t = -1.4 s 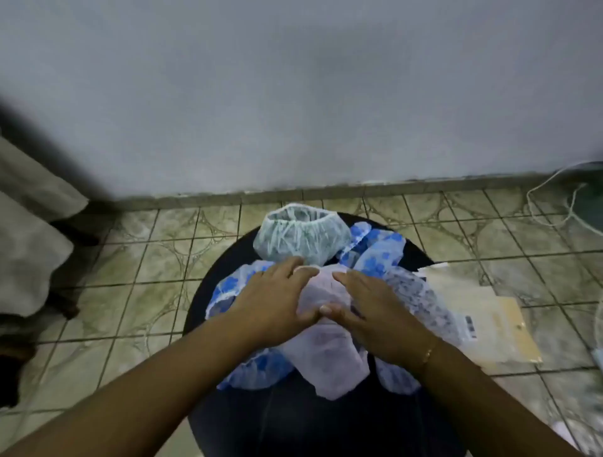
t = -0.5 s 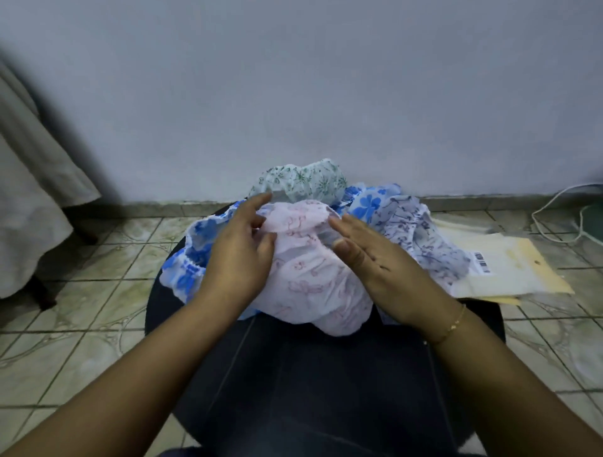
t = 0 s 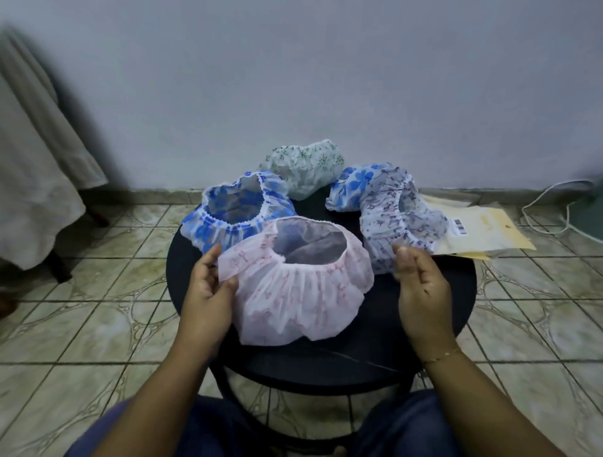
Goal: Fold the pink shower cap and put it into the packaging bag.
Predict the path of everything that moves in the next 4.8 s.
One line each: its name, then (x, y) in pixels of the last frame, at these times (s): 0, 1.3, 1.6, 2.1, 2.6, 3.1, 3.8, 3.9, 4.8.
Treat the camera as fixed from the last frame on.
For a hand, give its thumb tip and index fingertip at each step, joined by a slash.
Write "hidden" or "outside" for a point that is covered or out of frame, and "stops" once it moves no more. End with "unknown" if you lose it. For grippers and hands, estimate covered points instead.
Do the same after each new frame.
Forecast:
pink shower cap: (295, 281) (296, 290) (297, 301) (308, 305) (315, 307) (313, 310) (314, 311) (314, 308) (306, 312)
left hand: (234, 277)/(224, 243) (224, 277)/(226, 284) (236, 294)/(208, 271) (245, 275)/(220, 276) (223, 238)/(235, 278) (225, 265)/(226, 287) (229, 270)/(227, 320) (228, 283)/(227, 314) (258, 274)/(255, 258)
right hand: (404, 247)/(390, 246) (383, 266)/(366, 278) (361, 300)/(361, 275) (368, 292)/(364, 311) (385, 281)/(379, 288) (398, 281)/(393, 294) (394, 276)/(397, 309) (396, 277)/(399, 304) (361, 274)/(364, 261)

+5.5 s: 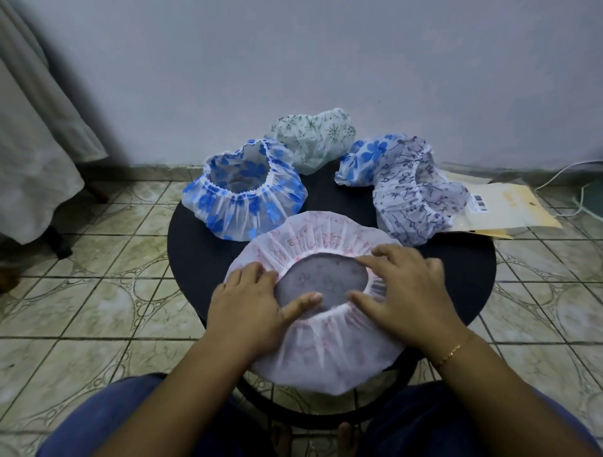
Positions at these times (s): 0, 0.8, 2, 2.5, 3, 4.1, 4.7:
pink shower cap: (318, 300) (316, 315) (314, 321) (317, 316) (317, 310) (312, 268) (311, 276)
left hand: (319, 294)/(277, 265) (291, 277)/(282, 263) (234, 247)/(227, 276) (239, 255)/(224, 243) (218, 333)/(242, 311) (228, 257)/(228, 279) (235, 261)/(225, 250)
right hand: (346, 291)/(355, 251) (359, 270)/(355, 257) (400, 249)/(408, 262) (404, 260)/(407, 261) (421, 337)/(387, 304) (395, 275)/(406, 301) (382, 265)/(393, 279)

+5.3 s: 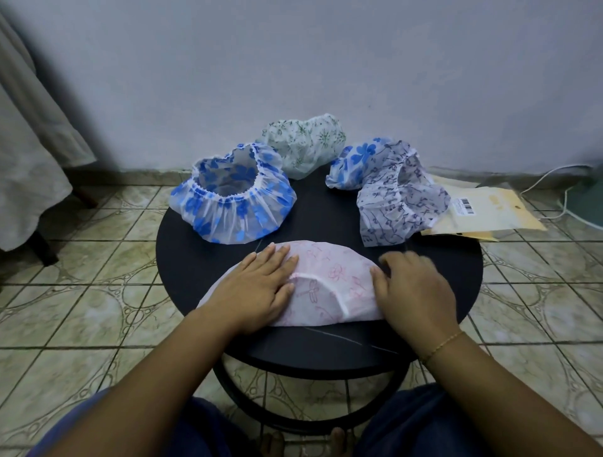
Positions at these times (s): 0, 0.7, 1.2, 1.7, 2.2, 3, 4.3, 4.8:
left hand: (290, 283)/(299, 245) (288, 277)/(290, 246) (273, 265)/(280, 231) (283, 274)/(279, 244) (276, 268)/(277, 235) (294, 278)/(296, 254) (294, 348)/(302, 326) (302, 333)/(303, 326)
right hand: (376, 260)/(383, 262) (325, 276)/(326, 249) (343, 265)/(340, 239) (322, 277)/(322, 248) (342, 266)/(345, 238) (328, 284)/(334, 287) (352, 288)/(332, 293) (352, 366)/(338, 330)

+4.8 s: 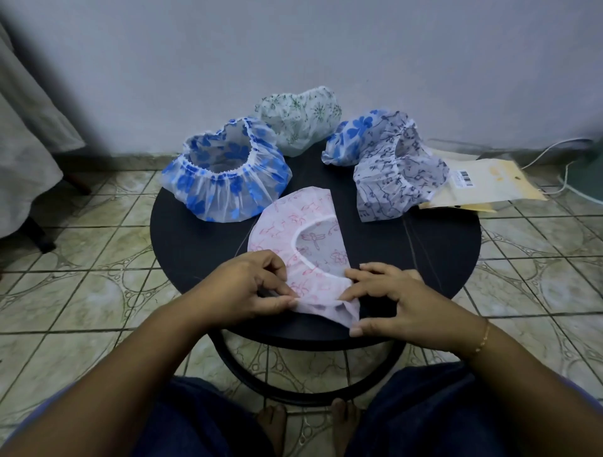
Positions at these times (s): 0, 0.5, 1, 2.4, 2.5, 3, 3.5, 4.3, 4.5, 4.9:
pink shower cap: (303, 253) (303, 246) (301, 243) (305, 236) (308, 237) stops
left hand: (298, 306)/(300, 300) (303, 290)/(293, 299) (298, 275)/(297, 266) (295, 264)/(283, 276) (296, 253)/(284, 267) (299, 243)/(283, 257) (296, 256)/(298, 249) (286, 261)/(285, 250) (283, 240)/(282, 249) (278, 233)/(262, 260)
right hand: (348, 336)/(334, 302) (337, 296)/(334, 287) (340, 262)/(351, 255) (340, 260)/(346, 272) (346, 252)/(347, 269) (346, 251)/(359, 269) (344, 268)/(337, 261) (351, 243)/(342, 242) (346, 240)/(345, 241) (346, 230)/(346, 234)

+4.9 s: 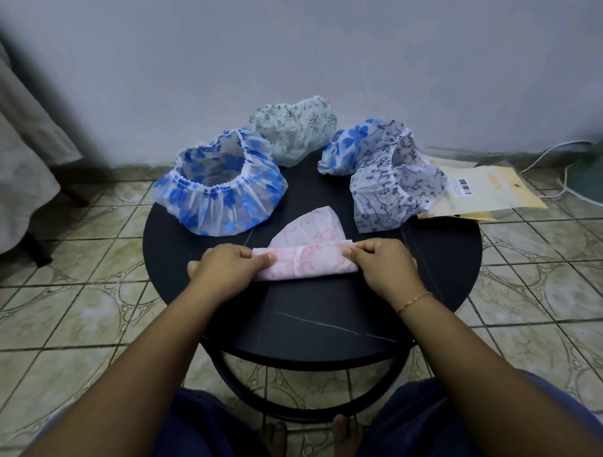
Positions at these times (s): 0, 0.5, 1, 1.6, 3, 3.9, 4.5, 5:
left hand: (273, 247)/(257, 275) (279, 268)/(308, 257) (305, 284)/(303, 247) (283, 258)/(289, 250) (294, 272)/(309, 233) (275, 276)/(282, 234) (272, 270)/(278, 235) (280, 268)/(285, 233)
right hand: (343, 243)/(343, 246) (339, 250)/(355, 252) (325, 278)/(330, 242) (343, 254)/(336, 251) (328, 273)/(312, 232) (324, 270)/(313, 227) (325, 264)/(318, 235) (327, 267)/(318, 238)

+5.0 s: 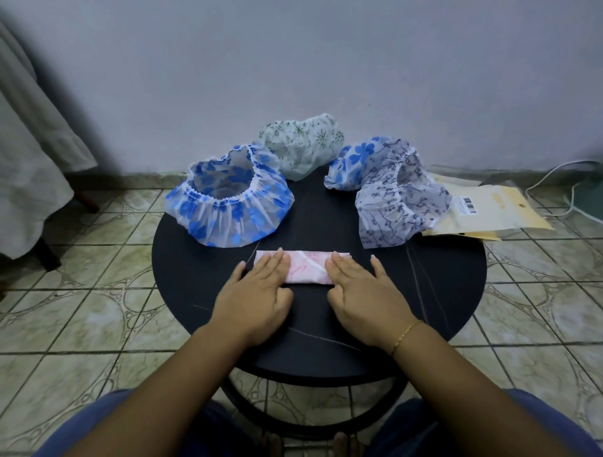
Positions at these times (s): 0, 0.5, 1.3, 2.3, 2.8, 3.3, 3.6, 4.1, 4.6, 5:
pink shower cap: (304, 267) (304, 270) (382, 231) (487, 217) (523, 196) (566, 193) (535, 203) (390, 214) (338, 225) (333, 227)
yellow packaging bag with barcode: (491, 208) (491, 208) (491, 208) (491, 208) (494, 184) (494, 194) (469, 199) (347, 223) (298, 248) (290, 251)
left hand: (286, 281)/(291, 246) (298, 263)/(283, 274) (380, 250)/(371, 226) (436, 240)/(440, 222) (424, 242)/(425, 215) (442, 229)/(433, 220) (417, 222)/(393, 210) (315, 248)/(305, 234) (281, 286)/(275, 287) (267, 283)/(259, 283)
right hand: (332, 282)/(324, 252) (313, 271)/(317, 268) (381, 240)/(370, 244) (477, 218)/(479, 216) (517, 202)/(516, 196) (557, 204)/(559, 196) (531, 210)/(530, 203) (392, 224)/(385, 220) (332, 228)/(329, 224) (328, 233)/(323, 230)

